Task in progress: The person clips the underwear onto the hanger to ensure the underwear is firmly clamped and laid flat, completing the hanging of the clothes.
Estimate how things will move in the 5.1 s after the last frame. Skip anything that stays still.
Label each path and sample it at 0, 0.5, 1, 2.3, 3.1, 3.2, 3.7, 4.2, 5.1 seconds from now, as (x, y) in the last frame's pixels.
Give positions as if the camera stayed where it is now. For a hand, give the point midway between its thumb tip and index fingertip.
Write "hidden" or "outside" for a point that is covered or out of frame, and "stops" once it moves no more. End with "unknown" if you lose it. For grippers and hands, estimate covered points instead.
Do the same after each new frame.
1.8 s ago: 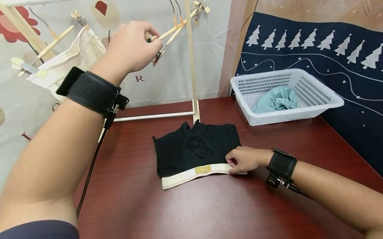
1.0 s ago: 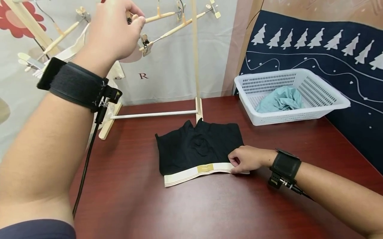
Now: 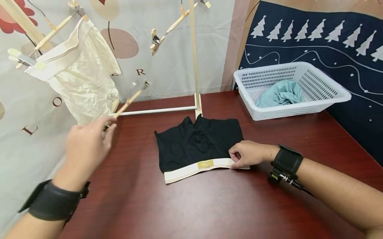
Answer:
black boxer briefs with cream waistband: (199, 144) (199, 144) (199, 144) (199, 144) (191, 131) (191, 131) (189, 132) (188, 132) (186, 133)
wooden clip hanger: (129, 102) (183, 127) (212, 143) (216, 178) (216, 180) (215, 180) (215, 182) (214, 180) (214, 179)
left hand: (113, 121) (166, 144) (186, 159) (240, 156) (246, 160) (246, 159) (248, 154) stops
right hand: (236, 167) (234, 153) (254, 132) (257, 170) (259, 173) (259, 173) (258, 174) (256, 171) (253, 171)

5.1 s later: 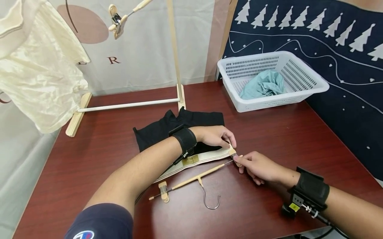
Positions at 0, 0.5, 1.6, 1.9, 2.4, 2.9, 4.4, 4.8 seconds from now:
black boxer briefs with cream waistband: (168, 129) (182, 148) (180, 141) (179, 140) (178, 140) (177, 138) (175, 133) (180, 139)
wooden clip hanger: (199, 177) (197, 178) (211, 170) (208, 169) (208, 168) (205, 166) (194, 173) (195, 172)
left hand: (233, 148) (209, 139) (151, 180) (148, 180) (147, 177) (146, 174) (156, 177) (168, 178)
right hand: (239, 167) (228, 167) (170, 189) (166, 187) (161, 184) (161, 178) (170, 165) (179, 65)

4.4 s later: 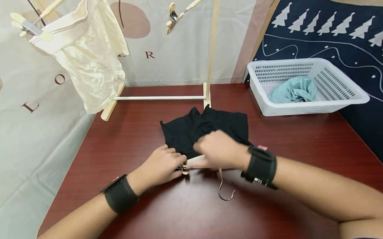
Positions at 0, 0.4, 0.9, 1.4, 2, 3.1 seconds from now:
black boxer briefs with cream waistband: (203, 129) (208, 135) (205, 135) (188, 131) (119, 79) hidden
wooden clip hanger: (219, 169) (220, 168) (214, 164) (173, 119) (106, 30) hidden
left hand: (183, 168) (194, 170) (187, 165) (146, 131) (88, 55) unknown
right hand: (199, 158) (217, 65) (208, 40) stops

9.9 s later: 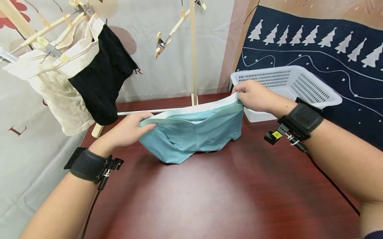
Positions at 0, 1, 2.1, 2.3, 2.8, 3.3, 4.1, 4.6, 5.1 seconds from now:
light teal boxer briefs: (194, 133) (200, 169) (201, 176) stops
wooden clip hanger: (181, 20) (181, 20) (181, 20) (181, 20) (181, 20) (182, 19) (139, 30) (157, 88) (161, 108)
left hand: (157, 125) (130, 155) (160, 147) (160, 141) (157, 38) (162, 36) (112, 53) (128, 109) (136, 129)
right hand: (238, 97) (256, 144) (232, 140) (231, 138) (231, 140) (233, 142) (231, 139) (236, 147) (226, 121)

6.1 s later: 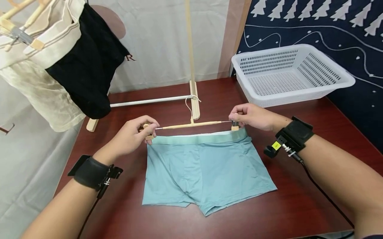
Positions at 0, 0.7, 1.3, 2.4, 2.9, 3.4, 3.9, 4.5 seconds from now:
wooden clip hanger: (192, 125) (195, 123) (208, 122) (196, 123) (196, 123) (196, 124) (195, 124) (195, 127)
left hand: (158, 129) (168, 126) (204, 126) (230, 136) (232, 134) (235, 135) (232, 131) (231, 128)

